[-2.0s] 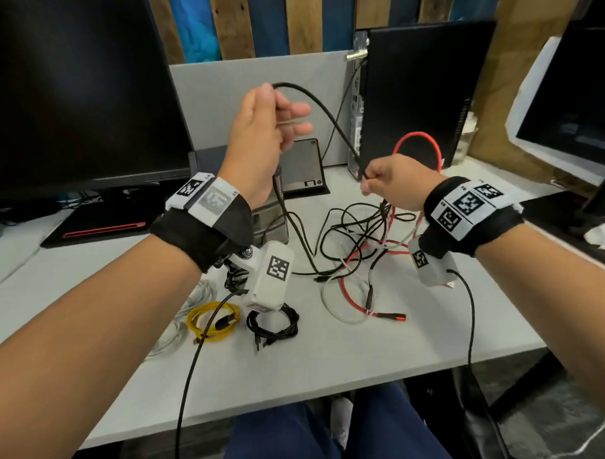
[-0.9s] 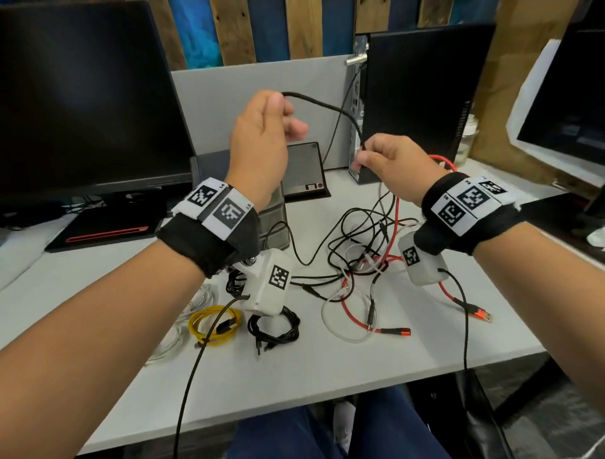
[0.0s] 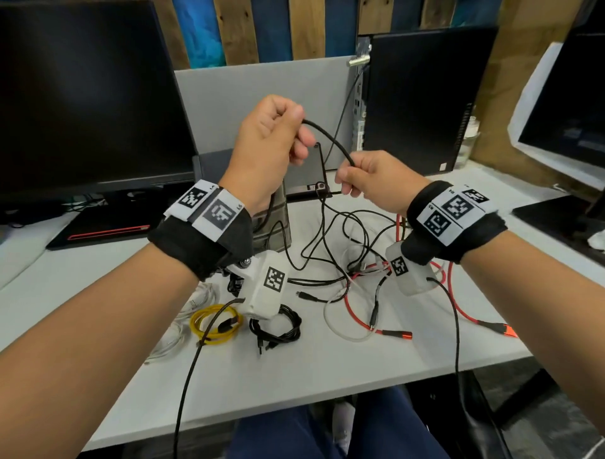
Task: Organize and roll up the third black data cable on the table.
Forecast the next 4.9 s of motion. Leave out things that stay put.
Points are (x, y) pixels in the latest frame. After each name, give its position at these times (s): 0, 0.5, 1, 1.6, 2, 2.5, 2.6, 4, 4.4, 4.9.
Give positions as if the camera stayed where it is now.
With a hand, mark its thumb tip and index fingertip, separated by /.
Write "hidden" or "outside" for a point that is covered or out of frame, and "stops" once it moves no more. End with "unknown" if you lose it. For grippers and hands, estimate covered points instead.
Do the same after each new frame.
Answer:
thick black data cable: (328, 135) (328, 113) (347, 185) (308, 110) (329, 122) (349, 126) (357, 137) (362, 121) (329, 82) (342, 132)
red cable: (378, 269) (378, 269) (378, 269) (378, 269) (378, 269) (455, 318) (450, 295) (387, 222) stops
left hand: (294, 110)/(302, 119) (302, 152)/(308, 164) (334, 229)/(334, 192) (277, 120)/(290, 126) (298, 130)/(311, 137) (321, 140)/(334, 148) (327, 147)/(341, 157) (329, 137)/(348, 137) (290, 127)/(307, 135) (333, 124)/(335, 137)
right hand: (341, 168)/(335, 181) (375, 104)/(361, 100) (375, 137)/(363, 135) (377, 184)/(391, 175) (420, 264)/(440, 246) (435, 297)/(445, 297) (434, 274)/(443, 280) (352, 156)/(348, 135) (363, 151)/(354, 161) (351, 132)/(338, 146)

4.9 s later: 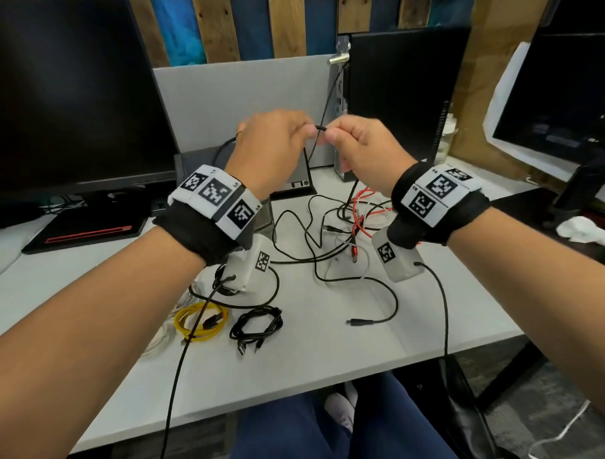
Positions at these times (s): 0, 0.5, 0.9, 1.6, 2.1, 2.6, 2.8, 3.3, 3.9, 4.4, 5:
thick black data cable: (320, 128) (310, 56) (342, 200) (335, 174) (314, 208) (281, 249) (273, 269) (282, 280) (271, 225) (275, 196) (281, 155)
small coiled black cable: (256, 326) (256, 326) (256, 326) (260, 376) outside outside outside outside (254, 318) (287, 309) (287, 309)
left hand: (311, 120)/(314, 133) (259, 78)/(275, 87) (338, 203)/(337, 208) (324, 223)/(327, 199) (304, 204)/(305, 209) (340, 403)/(323, 409) (303, 452)/(302, 436) outside (259, 297)/(268, 308) (284, 138)/(296, 137) (253, 101)/(258, 107)
right hand: (329, 128)/(318, 142) (349, 155)/(342, 170) (346, 151)/(339, 158) (369, 110)/(346, 123) (322, 203)/(331, 217) (303, 231)/(325, 247) (300, 251)/(328, 266) (307, 263)/(338, 278) (303, 226)/(328, 245) (313, 204)/(330, 227) (340, 168)/(350, 188)

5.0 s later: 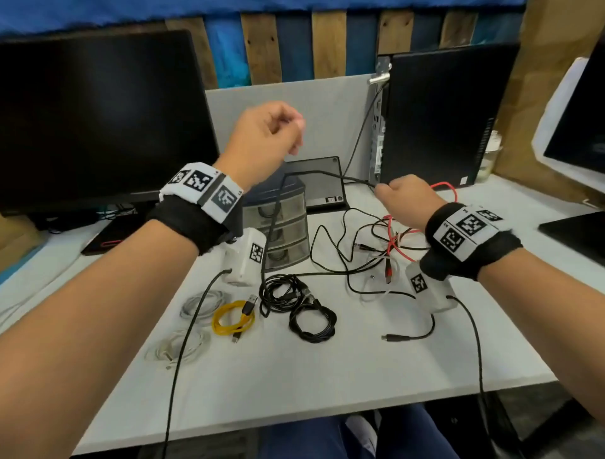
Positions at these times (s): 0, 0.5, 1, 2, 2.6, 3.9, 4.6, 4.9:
thick black data cable: (321, 172) (354, 170) (391, 158) (384, 183) (363, 170) (388, 134) (408, 155) (415, 145)
left hand: (299, 122)/(304, 128) (325, 227)/(308, 226) (322, 221)/(317, 224) (356, 252)/(355, 242) (341, 170)/(340, 152) (371, 125)/(373, 114) (370, 260)/(370, 254) (382, 222)/(380, 221)
right hand: (380, 187)/(390, 207) (412, 140)/(411, 157) (364, 177)/(363, 192) (405, 123)/(395, 142) (375, 192)/(410, 208) (392, 131)/(382, 162) (418, 113)/(410, 126) (385, 159)/(395, 170)

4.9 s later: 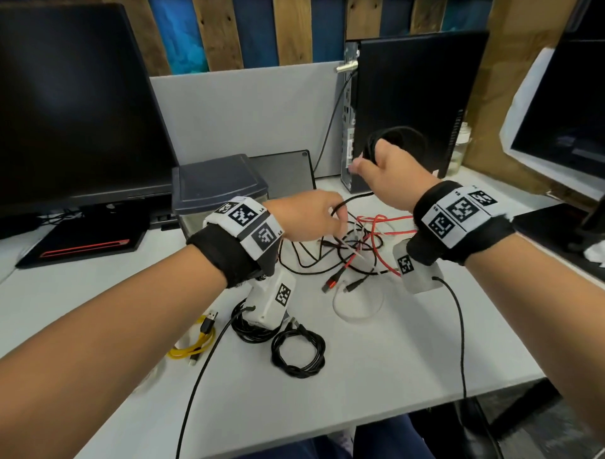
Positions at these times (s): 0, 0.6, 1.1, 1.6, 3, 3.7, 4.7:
thick black data cable: (383, 142) (366, 155) (394, 149) (368, 170) (365, 161) (375, 172) (358, 182)
left hand: (350, 227)/(348, 226) (338, 172)/(338, 137) (343, 202)/(339, 200) (313, 130)/(316, 147) (322, 185)/(315, 200) (334, 136)/(287, 72) (351, 170)/(343, 173)
right hand: (353, 157)/(363, 169) (365, 137)/(375, 158) (403, 100)/(401, 123) (382, 139)/(386, 166) (373, 142)/(382, 166) (381, 139)/(387, 165) (366, 129)/(368, 165)

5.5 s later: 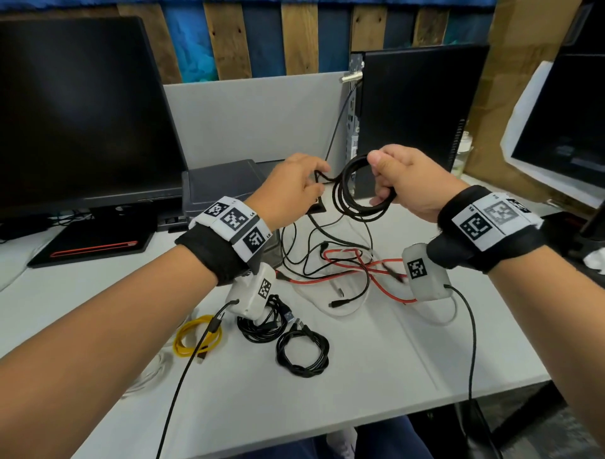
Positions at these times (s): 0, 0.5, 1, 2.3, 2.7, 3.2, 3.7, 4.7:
thick black data cable: (362, 189) (363, 194) (384, 132) (343, 184) (350, 173) (370, 146) (361, 181) (346, 194)
left hand: (321, 182)/(329, 169) (298, 171)/(306, 168) (333, 251)/(349, 218) (341, 165)/(344, 170) (346, 159)/(345, 160) (361, 224)/(360, 226) (340, 173)/(338, 180) (334, 173)/(342, 182)
right hand: (368, 155)/(368, 173) (366, 159)/(372, 178) (414, 104)/(405, 129) (346, 192)/(344, 187) (343, 154)/(337, 167) (385, 115)/(377, 128) (358, 172)/(368, 182) (332, 165)/(338, 166)

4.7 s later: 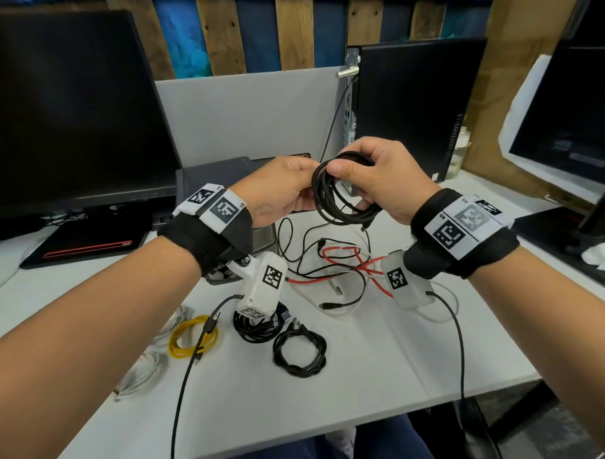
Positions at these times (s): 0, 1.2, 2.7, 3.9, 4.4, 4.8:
thick black data cable: (342, 191) (341, 195) (334, 188) (321, 212) (336, 198) (340, 192)
left hand: (330, 170)/(339, 179) (342, 179)/(348, 186) (331, 168)/(326, 176) (323, 175)/(314, 208) (333, 159)/(328, 193) (332, 153)/(328, 186)
right hand: (327, 162)/(334, 163) (340, 157)/(339, 171) (347, 173)/(337, 184) (340, 200)/(339, 198) (332, 202)/(348, 199) (339, 191)/(361, 173)

